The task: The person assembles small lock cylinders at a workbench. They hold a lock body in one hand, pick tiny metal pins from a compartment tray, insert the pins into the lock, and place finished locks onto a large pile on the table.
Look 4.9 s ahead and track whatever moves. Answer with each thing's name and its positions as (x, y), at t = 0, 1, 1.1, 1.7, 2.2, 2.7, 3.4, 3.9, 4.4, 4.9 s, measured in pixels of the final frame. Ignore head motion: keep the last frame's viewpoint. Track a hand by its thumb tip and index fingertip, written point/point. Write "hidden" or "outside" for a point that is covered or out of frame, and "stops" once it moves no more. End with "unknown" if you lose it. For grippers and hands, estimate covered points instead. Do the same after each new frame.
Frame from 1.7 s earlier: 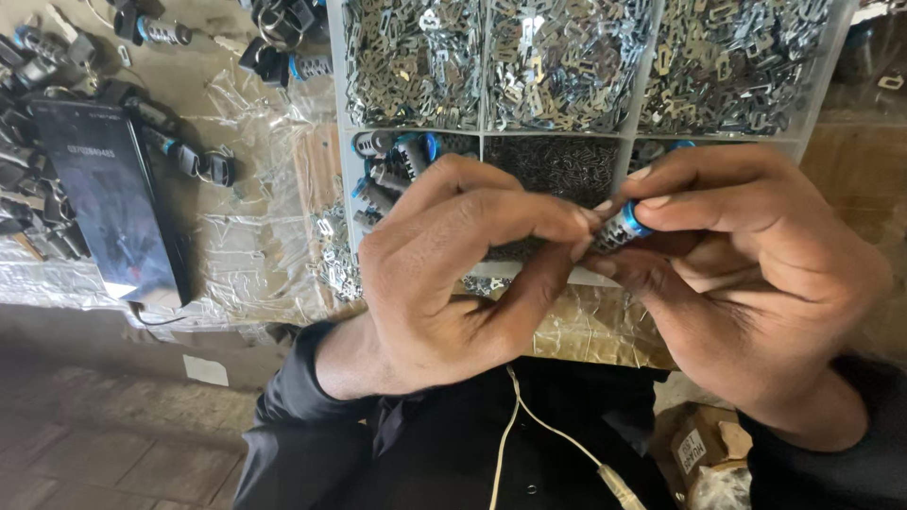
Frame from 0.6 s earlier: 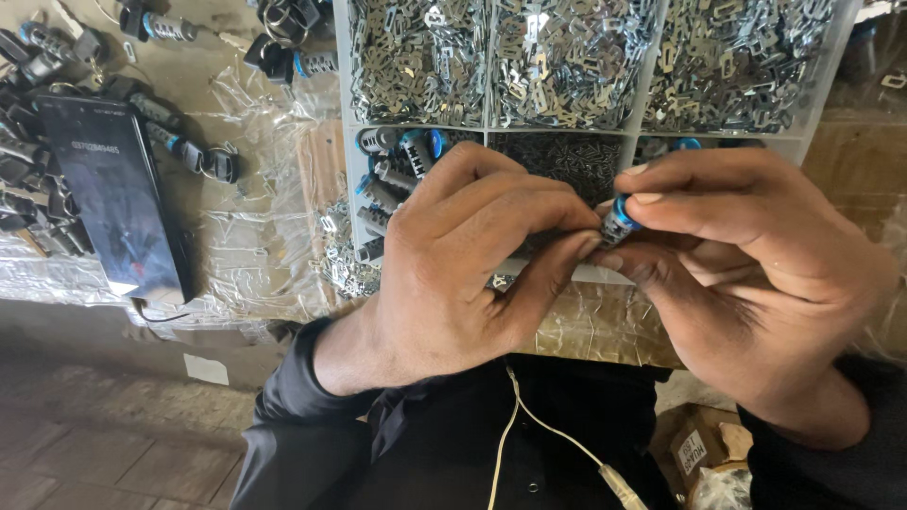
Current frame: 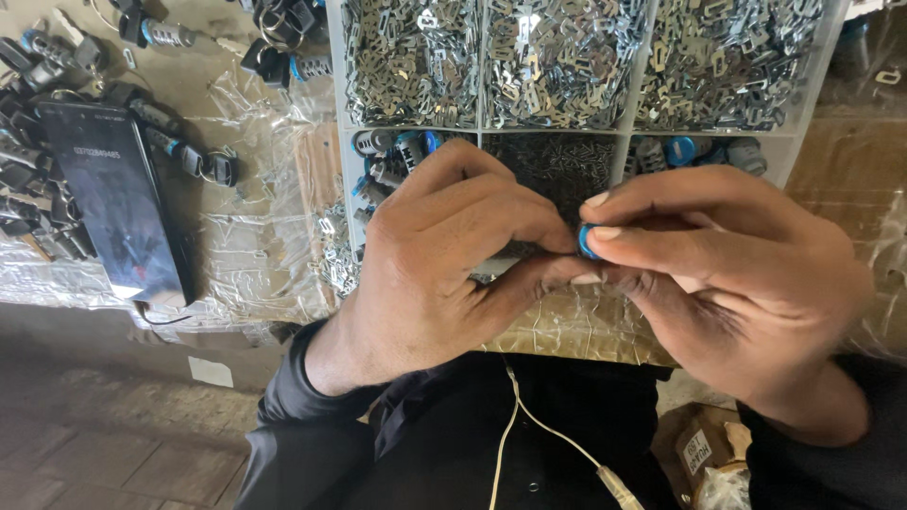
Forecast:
grey lock cylinder with blue cap: (590, 241) (615, 215) (616, 225) (638, 200) (628, 222) (618, 233) (600, 238) (630, 204) (620, 223) (613, 230)
left hand: (586, 279)/(559, 243) (584, 252)/(578, 227) (588, 257)/(579, 231) (580, 220)/(574, 200) (584, 230)/(563, 190) (578, 241)/(554, 203) (577, 260)/(562, 233) (558, 197)/(546, 179) (585, 234)/(587, 211) (587, 244)/(579, 227)
right hand: (608, 244)/(617, 223) (630, 243)/(647, 206) (631, 252)/(642, 218) (629, 221)/(659, 170) (614, 244)/(643, 204) (605, 250)/(635, 215) (586, 259)/(611, 225) (619, 227)/(656, 176) (610, 241)/(640, 212) (601, 243)/(625, 218)

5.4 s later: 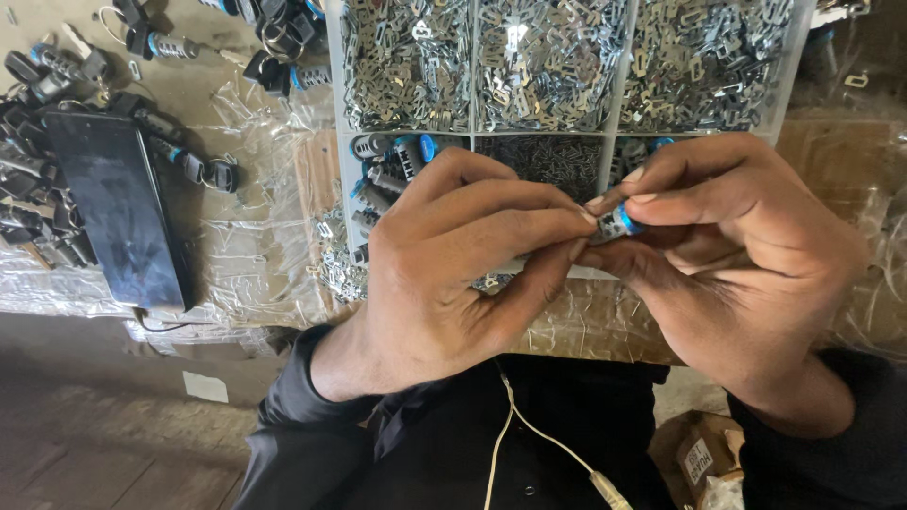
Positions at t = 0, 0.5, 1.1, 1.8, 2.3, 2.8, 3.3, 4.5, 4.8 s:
grey lock cylinder with blue cap: (614, 224) (546, 246) (659, 420) (834, 420) (792, 372) (627, 398) (607, 406) (551, 398) (614, 412)
pair of black-headed keys on a ring: hidden hidden hidden (661, 428) (735, 330) stops
left hand: (566, 249)/(566, 224) (471, 268)/(460, 234) outside/(886, 92) (576, 411)/(595, 394) (545, 361)/(558, 360) (519, 346)/(537, 307) (549, 351)/(550, 294) (537, 426)/(549, 412) (582, 383)/(588, 347)
right hand: (606, 234)/(638, 202) (564, 278)/(587, 242) (643, 441)/(688, 412) (794, 426)/(883, 410) (787, 397)/(861, 356) (615, 425)/(647, 384) (603, 432)/(627, 395) (560, 428)/(562, 395) (596, 439)/(621, 396)

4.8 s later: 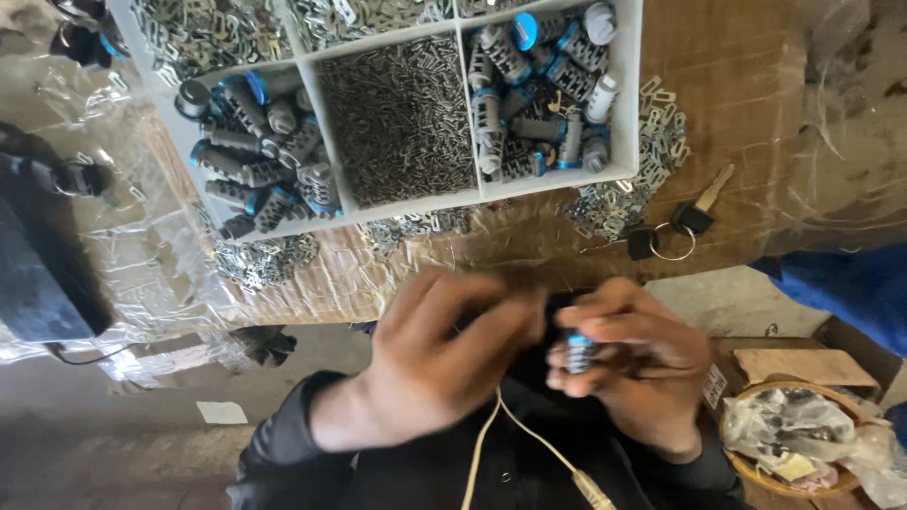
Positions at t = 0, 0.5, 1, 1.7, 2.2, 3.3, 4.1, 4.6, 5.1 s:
grey lock cylinder with blue cap: (578, 351) (614, 364) (557, 342) (558, 343) (558, 344) (628, 355) (540, 335) (564, 362) (542, 339)
left hand: (535, 327)/(529, 287) (536, 312)/(539, 260) (465, 346)/(488, 334) (478, 382)/(485, 343) (459, 346)/(471, 331) (539, 314)/(569, 263) (518, 369)/(512, 355) (494, 304)/(477, 241) (443, 337)/(447, 314)
right hand: (566, 382)/(581, 333) (598, 394)/(631, 347) (554, 368)/(570, 315) (508, 397)/(503, 363) (552, 364)/(567, 313) (622, 385)/(645, 339) (541, 363)/(544, 319) (567, 378)/(574, 338) (551, 365)/(553, 311)

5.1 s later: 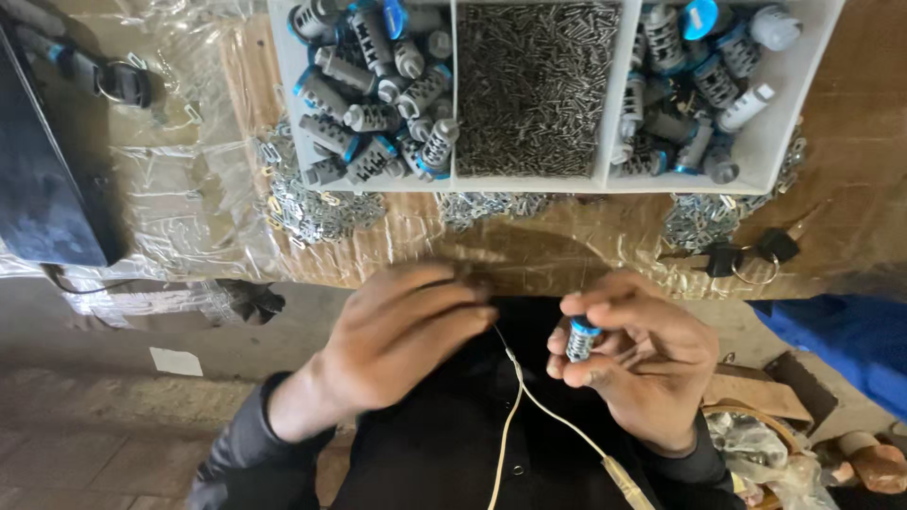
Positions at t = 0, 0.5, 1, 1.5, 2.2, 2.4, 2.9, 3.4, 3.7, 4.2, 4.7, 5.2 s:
grey lock cylinder with blue cap: (580, 340) (531, 342) (539, 343) (548, 337) (569, 357) (562, 357) (521, 388) (629, 395) (812, 337) (523, 327) hidden hidden
pair of black-headed keys on a ring: (753, 258) (753, 258) (753, 258) (753, 258) (753, 258) (753, 258) (753, 258) (753, 258) (741, 259) (400, 374) hidden hidden
left hand: (481, 323)/(497, 301) (507, 371)/(511, 352) (431, 295)/(428, 260) (542, 353)/(536, 341) (564, 377)/(580, 368) (547, 371)/(548, 365) (546, 415)/(557, 372) (659, 426)/(707, 372) (665, 279)/(704, 245) (479, 358)/(462, 342) unknown
right hand: (584, 367)/(596, 314) (531, 371)/(531, 319) (537, 360)/(540, 308) (547, 364)/(559, 315) (564, 390)/(581, 336) (554, 393)/(574, 332) (540, 411)/(535, 359) (636, 426)/(645, 374) (810, 360)/(823, 328) (541, 325)/(537, 289) (640, 192)/(630, 156) (659, 103)/(673, 73)

